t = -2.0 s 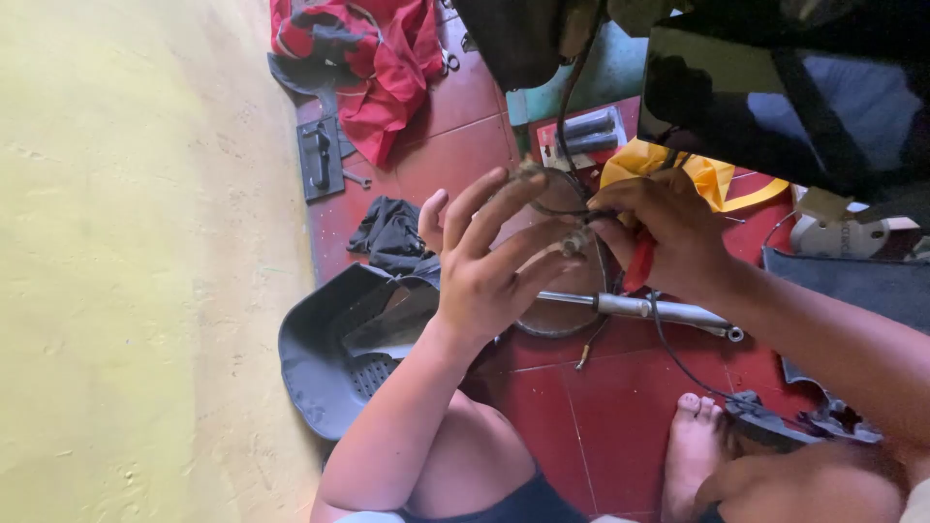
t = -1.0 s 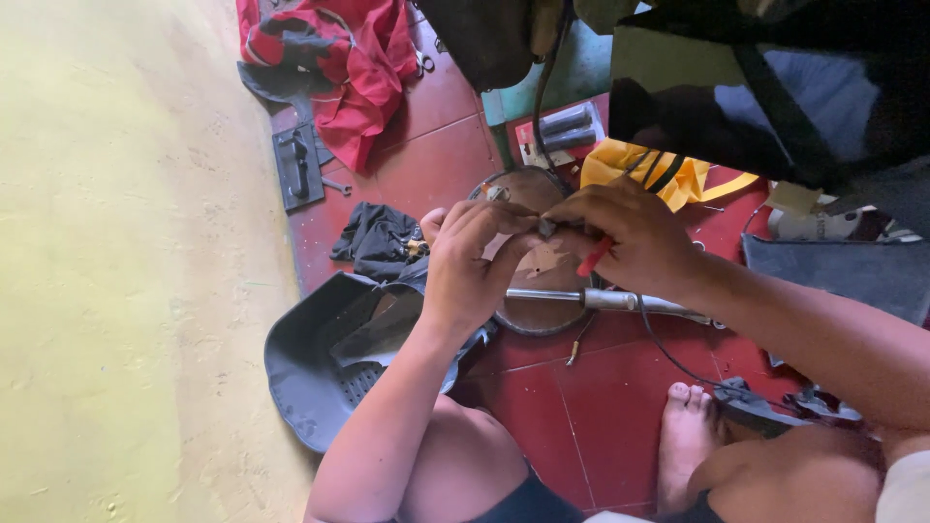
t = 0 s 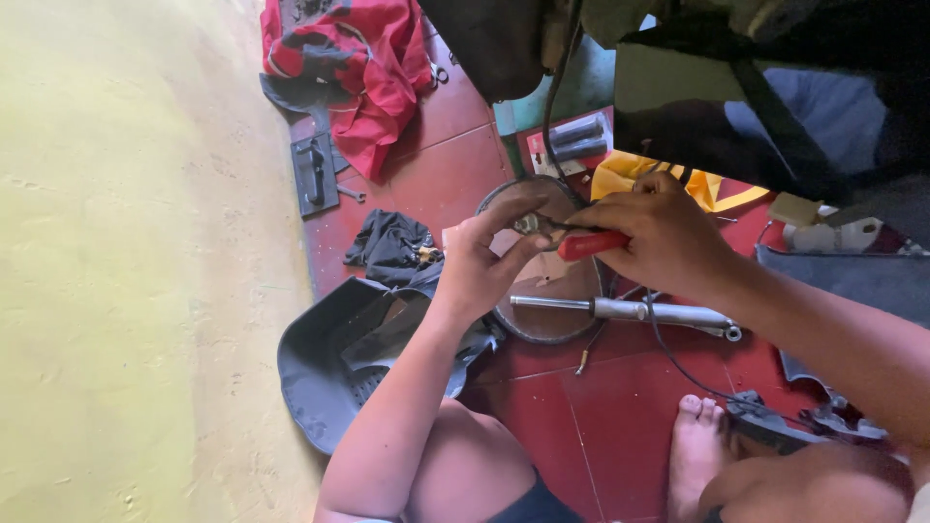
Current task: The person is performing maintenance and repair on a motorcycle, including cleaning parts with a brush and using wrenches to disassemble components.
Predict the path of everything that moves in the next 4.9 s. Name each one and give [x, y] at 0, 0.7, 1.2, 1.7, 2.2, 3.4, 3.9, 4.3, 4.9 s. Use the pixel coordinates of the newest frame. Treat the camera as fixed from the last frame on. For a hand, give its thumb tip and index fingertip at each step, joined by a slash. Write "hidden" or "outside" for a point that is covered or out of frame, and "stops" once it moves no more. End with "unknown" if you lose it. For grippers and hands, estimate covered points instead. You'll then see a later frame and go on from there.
red-handled brush: [596, 244] [617, 283] [620, 279] [643, 162] [680, 156] [655, 267] [671, 274] [673, 275] [691, 230]
black wire with bulb sockets: [552, 225] [547, 255] [594, 212] [628, 200] [654, 184] [613, 161] stops
pair of green Y-shaped socket wrenches: hidden hidden hidden [665, 265] [665, 265] [665, 265] [663, 250] [657, 246] [660, 216]
left hand: [555, 239]/[544, 196] [519, 210]/[520, 232] [531, 257]/[550, 237] [557, 249]/[558, 220] [553, 233]/[555, 201] [552, 268]/[562, 239] [547, 269]/[556, 241] [554, 268]/[557, 245] [552, 276]/[557, 258]
right hand: [592, 254]/[577, 218] [593, 270]/[581, 230] [613, 268]/[602, 237] [621, 185]/[633, 165] [662, 154]/[652, 146] [668, 274]/[683, 267] [688, 269]/[696, 272] [695, 268]/[700, 268] [708, 240]/[738, 243]

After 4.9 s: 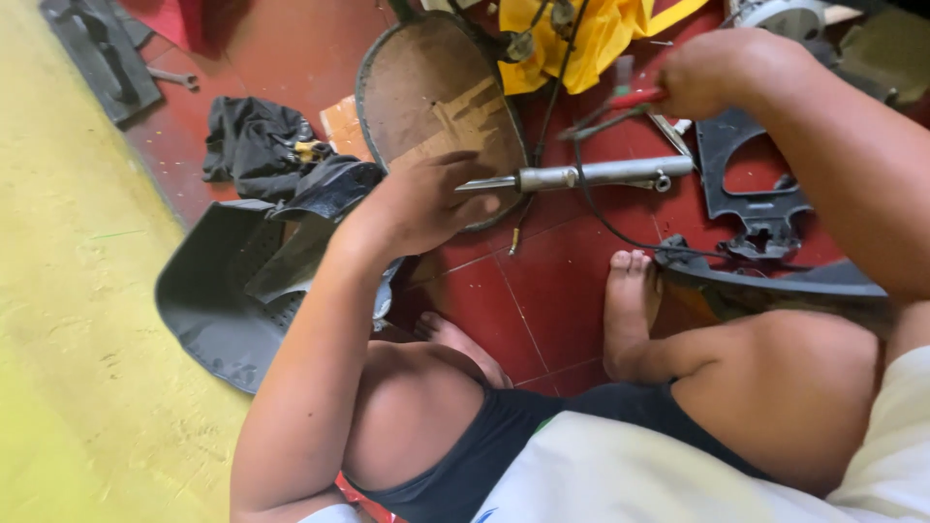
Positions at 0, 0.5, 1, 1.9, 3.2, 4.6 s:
red-handled brush: [639, 99] [523, 165] [555, 142] [555, 174] [572, 149] [508, 86]
pair of green Y-shaped socket wrenches: [618, 105] [453, 225] [402, 168] [310, 145] [385, 157] [402, 204]
silver fork shock absorber: [574, 176] [574, 176] [574, 176] [507, 138] [554, 223] [554, 223]
silver ring wrench: [673, 137] [673, 137] [673, 137] [673, 137] [673, 137] [485, 115]
left hand: [486, 207]/[489, 176] [504, 244]/[486, 152] [457, 149]/[436, 168] [380, 109]/[381, 125] [464, 146]/[431, 164] [487, 185]/[469, 161]
right hand: [661, 110]/[694, 107] [520, 197]/[573, 204] [553, 153]/[562, 141] [553, 189]/[532, 122] [588, 163]/[591, 136] [477, 106]/[517, 145]

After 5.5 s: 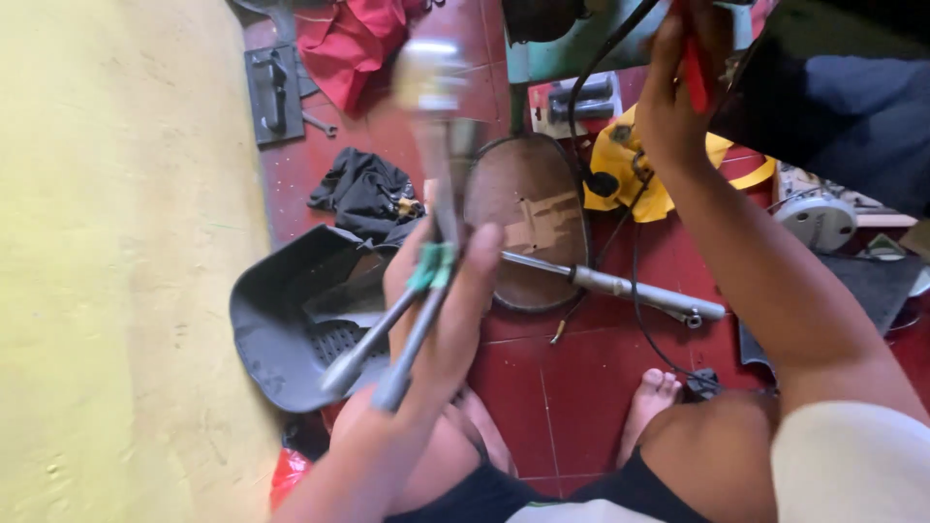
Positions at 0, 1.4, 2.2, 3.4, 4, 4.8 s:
red-handled brush: [695, 65] [649, 195] outside outside outside outside
pair of green Y-shaped socket wrenches: [433, 269] [445, 225] [433, 228] hidden hidden hidden
silver ring wrench: [439, 167] [472, 154] [434, 144] hidden hidden hidden
left hand: [488, 244]/[486, 249] [489, 197]/[492, 212] [482, 206]/[477, 234] unknown
right hand: [669, 27]/[672, 1] [624, 176]/[619, 147] outside outside outside outside

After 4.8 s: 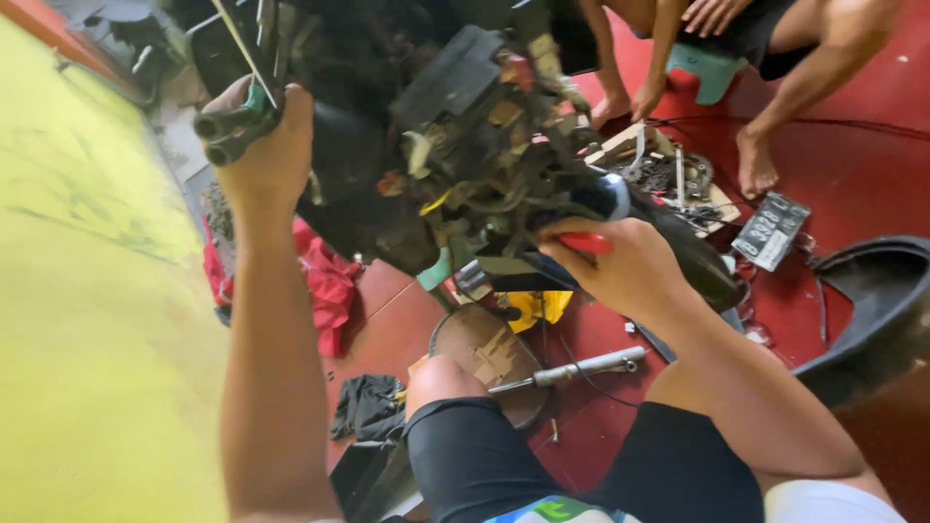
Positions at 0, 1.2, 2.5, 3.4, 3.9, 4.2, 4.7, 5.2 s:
red-handled brush: [577, 241] [585, 228] [588, 242] [587, 249] [588, 244] [589, 242] [579, 250] [596, 234]
pair of green Y-shaped socket wrenches: [256, 108] [255, 113] [228, 154] [241, 125] [256, 117] [260, 115] [259, 108] [259, 118]
silver ring wrench: [244, 51] [227, 66] hidden hidden [236, 55] [235, 46] stops
left hand: [288, 94]/[293, 93] [295, 92]/[285, 88] [285, 110]/[272, 118] [280, 92]/[274, 104] [288, 106]/[286, 113] [290, 99]/[294, 116] [288, 92]/[289, 109] [285, 104]/[289, 110]
right hand: [551, 247]/[551, 237] [561, 241]/[556, 232] [564, 247]/[559, 226] [560, 258]/[549, 237] [561, 247]/[560, 233] [560, 249]/[555, 237] [557, 254]/[556, 237] [569, 245]/[565, 221]

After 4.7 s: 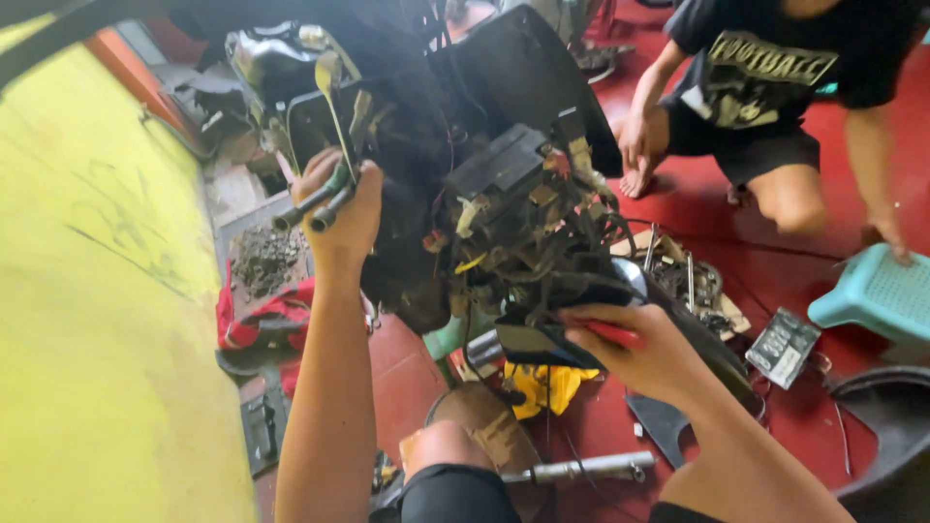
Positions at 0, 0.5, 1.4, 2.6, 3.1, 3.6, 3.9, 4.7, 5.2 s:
red-handled brush: [599, 330] [615, 317] [606, 324] [615, 316] [603, 325] [606, 323] [621, 322] [642, 317] [660, 305]
pair of green Y-shaped socket wrenches: [340, 179] [339, 186] [338, 187] [342, 188] [335, 195] [334, 194] [335, 195] [336, 197] [346, 192]
silver ring wrench: [337, 128] [335, 131] [337, 135] [335, 149] [339, 166] [343, 174] [343, 181] [342, 174] [349, 161]
right hand: [579, 331]/[578, 316] [590, 325]/[587, 302] [586, 325]/[579, 308] [593, 318]/[594, 297] [584, 328]/[582, 312] [580, 330]/[578, 313] [601, 315]/[605, 312] [621, 314]/[624, 309] [631, 298]/[634, 303]

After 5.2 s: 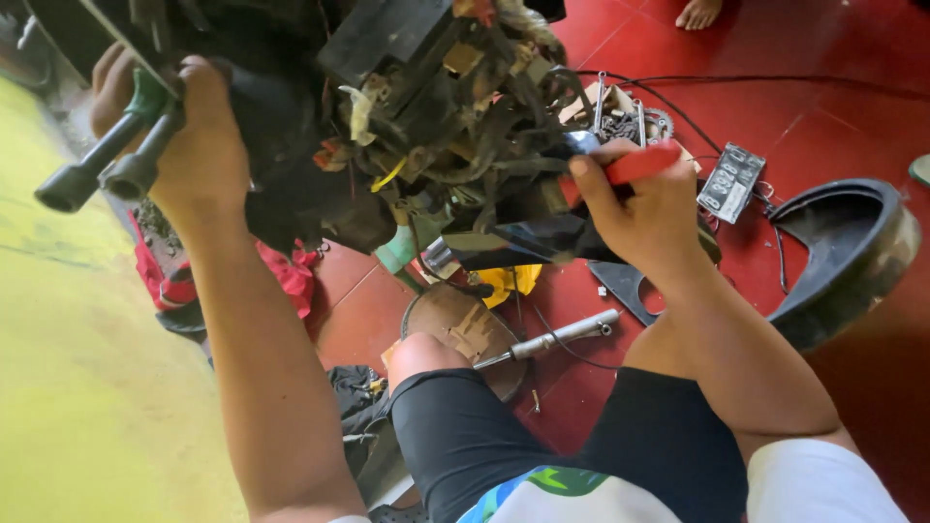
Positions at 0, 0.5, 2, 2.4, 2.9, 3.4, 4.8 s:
red-handled brush: [613, 171] [609, 183] [579, 225] [576, 201] [552, 220] [590, 193] [596, 196]
silver ring wrench: [131, 46] [150, 73] [145, 68] [111, 29] outside [80, 8] [91, 1]
left hand: [194, 71]/[193, 66] [193, 71]/[193, 71] [188, 76]/[191, 85] [190, 70]/[198, 83] [184, 63]/[147, 49] [188, 70]/[192, 83] [202, 74]/[205, 72]
right hand: [578, 170]/[583, 175] [563, 181]/[571, 178] [543, 216]/[545, 185] [537, 188]/[536, 158] [521, 210]/[514, 181] [552, 181]/[556, 157] [552, 195]/[543, 181]

